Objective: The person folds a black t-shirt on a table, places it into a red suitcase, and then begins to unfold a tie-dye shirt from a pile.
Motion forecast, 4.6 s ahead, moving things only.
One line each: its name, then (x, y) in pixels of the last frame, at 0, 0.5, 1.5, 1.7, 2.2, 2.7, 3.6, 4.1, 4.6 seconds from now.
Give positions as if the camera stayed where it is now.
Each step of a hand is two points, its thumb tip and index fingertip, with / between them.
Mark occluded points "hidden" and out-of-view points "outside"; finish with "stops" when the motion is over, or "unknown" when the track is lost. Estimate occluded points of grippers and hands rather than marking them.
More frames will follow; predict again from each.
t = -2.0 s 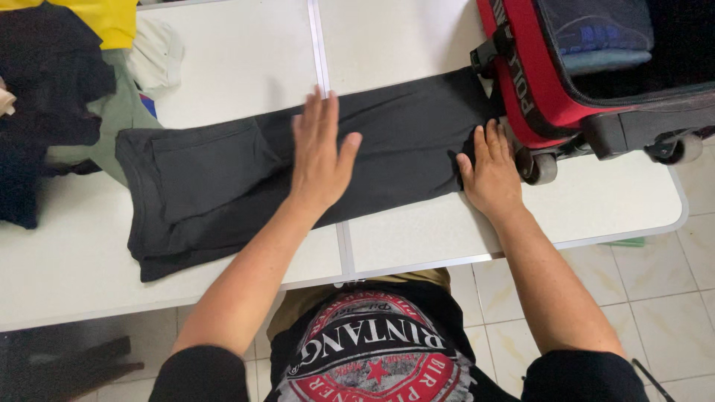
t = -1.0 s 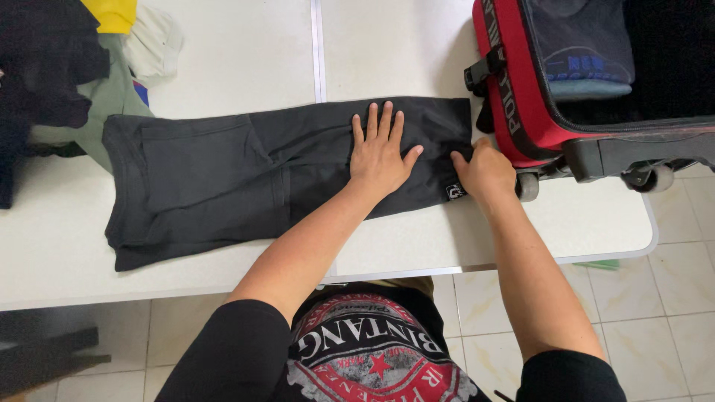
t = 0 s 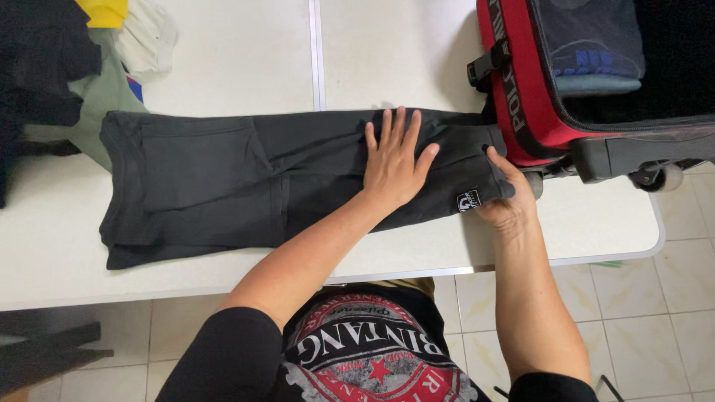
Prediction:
black t-shirt with white lettering: (296, 182) (288, 180) (230, 175) (235, 178) (226, 177) (219, 176) (218, 190) (215, 188) (219, 193)
left hand: (436, 148)/(415, 110) (405, 119)/(398, 91) (301, 113)/(339, 90) (266, 109)/(304, 94) (300, 109)/(289, 113) (284, 106)/(276, 108) (323, 166)/(315, 129) (326, 180)/(308, 146) (282, 99)/(270, 82)
right hand: (491, 150)/(471, 149) (475, 142)/(457, 135) (302, 200)/(301, 145) (302, 205)/(306, 148) (308, 245)/(313, 223) (292, 232)/(292, 220) (374, 240)/(386, 201) (391, 232)/(387, 215) (301, 251)/(294, 227)

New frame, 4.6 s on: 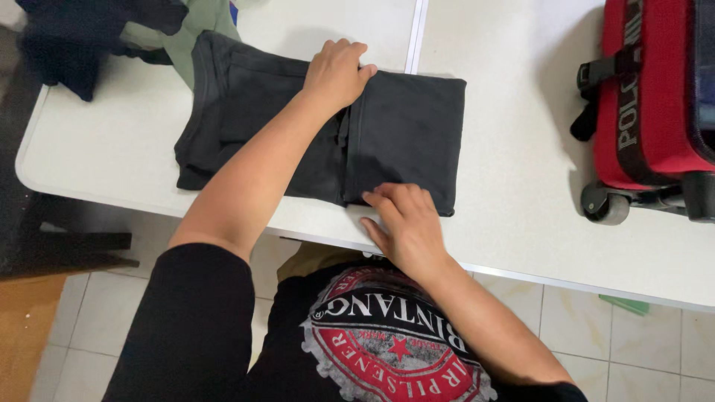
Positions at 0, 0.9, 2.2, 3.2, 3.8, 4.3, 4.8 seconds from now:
left hand: (372, 66)/(363, 47) (397, 114)/(400, 85) (374, 117)/(365, 78) (451, 239)/(451, 184) (466, 251)/(465, 187) (443, 257)/(436, 198) (421, 164)/(409, 118)
right hand: (366, 223)/(368, 197) (351, 215)/(358, 210) (393, 169)/(413, 122) (439, 120)/(441, 89) (383, 100)/(380, 71) (426, 82)/(413, 51) (446, 78)/(426, 48)

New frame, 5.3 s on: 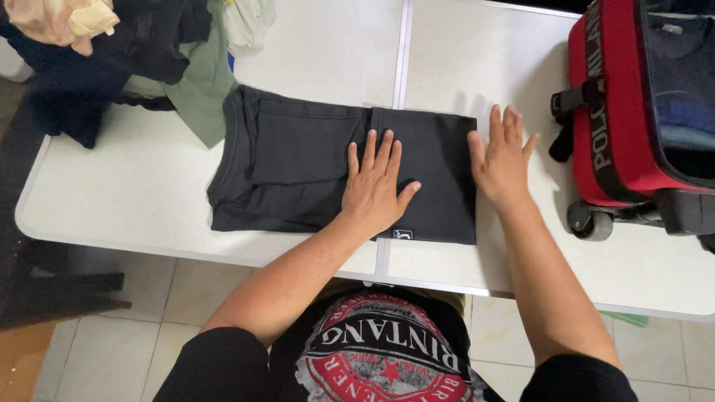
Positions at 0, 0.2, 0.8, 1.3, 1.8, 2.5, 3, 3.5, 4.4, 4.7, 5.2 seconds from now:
black t-shirt with white lettering: (342, 169) (342, 169) (342, 169) (344, 165) (339, 166) (275, 159) (274, 156) (268, 156) (322, 174) stops
left hand: (417, 185)/(394, 142) (417, 183)/(395, 141) (420, 128)/(405, 80) (377, 125)/(379, 92) (375, 122)/(377, 91) (334, 104)/(349, 103) (233, 127)/(245, 107) (218, 132)/(227, 107) (276, 117)/(249, 103) (252, 121)/(243, 116) (331, 206)/(314, 163)
right hand: (469, 137)/(496, 109) (427, 206)/(442, 164) (468, 180)/(484, 176) (467, 173)/(489, 165) (485, 165)/(468, 163) (343, 138)/(332, 111) (336, 178)/(334, 151) (312, 222)/(306, 186) (388, 230)/(365, 209) (396, 225)/(390, 212) (379, 113)/(383, 102)

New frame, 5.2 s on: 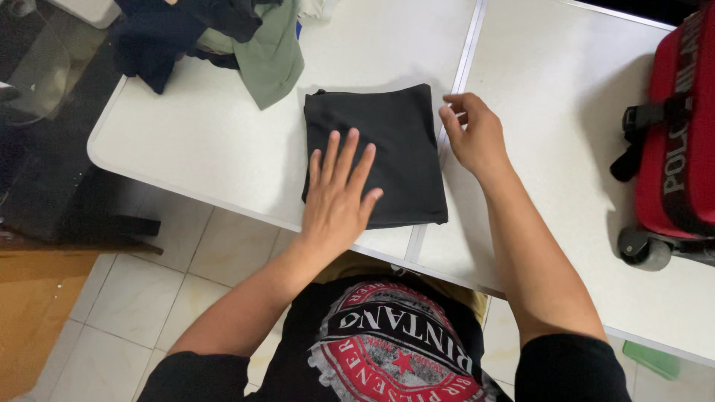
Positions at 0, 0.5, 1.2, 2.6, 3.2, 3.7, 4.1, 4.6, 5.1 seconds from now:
black t-shirt with white lettering: (378, 154) (370, 159) (363, 161) (363, 161) (363, 161) (363, 161) (363, 161) (365, 164) (374, 177)
left hand: (377, 192)/(369, 146) (378, 216)/(369, 171) (359, 146)/(356, 111) (379, 161)/(361, 122) (313, 116)/(287, 82) (366, 196)/(354, 149) (337, 227)/(315, 170) (323, 251)/(332, 229) (318, 212)/(331, 182)
right hand: (441, 106)/(446, 96) (426, 89)/(434, 79) (365, 188)/(375, 143) (433, 189)/(448, 149) (385, 187)/(395, 141) (386, 191)/(396, 144) (386, 193)/(399, 142) (365, 272)/(363, 211) (380, 230)/(377, 211)

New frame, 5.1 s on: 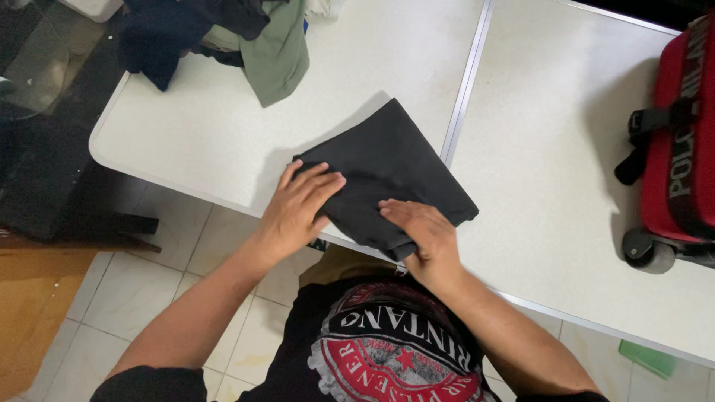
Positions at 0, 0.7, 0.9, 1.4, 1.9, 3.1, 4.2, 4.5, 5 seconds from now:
black t-shirt with white lettering: (383, 179) (512, 194) (474, 196) (461, 186) (465, 186) (464, 183) stops
left hand: (324, 213)/(338, 184) (425, 187)/(415, 193) (407, 187)/(401, 198) (387, 201)/(371, 186) (387, 185)/(375, 178) (398, 196)/(395, 184) (456, 138)/(447, 103) (475, 188)/(475, 149) (466, 179)/(472, 148)
right hand: (388, 232)/(386, 213) (562, 115)/(564, 115) (479, 111)/(496, 113) (454, 117)/(463, 114) (463, 99)/(471, 93) (463, 152)/(468, 120) (552, 124)/(537, 104) (525, 130)/(527, 107) (504, 212)/(535, 177)

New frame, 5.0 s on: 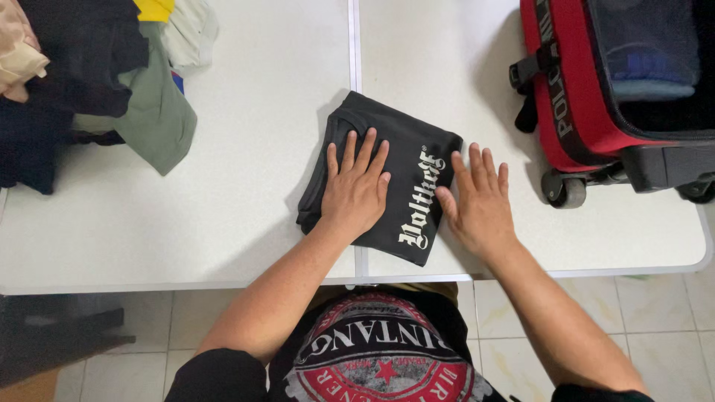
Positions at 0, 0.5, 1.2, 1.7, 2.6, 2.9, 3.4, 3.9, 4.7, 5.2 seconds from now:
black t-shirt with white lettering: (382, 178) (382, 178) (382, 178) (382, 178) (383, 177) (368, 181) (369, 179) (369, 179) (363, 180) (358, 173)
left hand: (387, 172)/(385, 139) (387, 174)/(384, 141) (399, 145)/(390, 107) (379, 179)/(371, 144) (328, 159)/(314, 157) (302, 181)/(291, 169) (359, 188)/(345, 149) (357, 221)/(347, 175) (365, 291)/(376, 242) (318, 204)/(305, 168)
right hand: (433, 193)/(450, 151) (438, 277)/(422, 258) (408, 226)/(404, 209) (408, 227)/(404, 210) (422, 219)/(425, 220) (422, 217)/(428, 193) (402, 231)/(409, 188) (411, 234)/(409, 203) (423, 182)/(418, 159) (399, 222)/(410, 211)

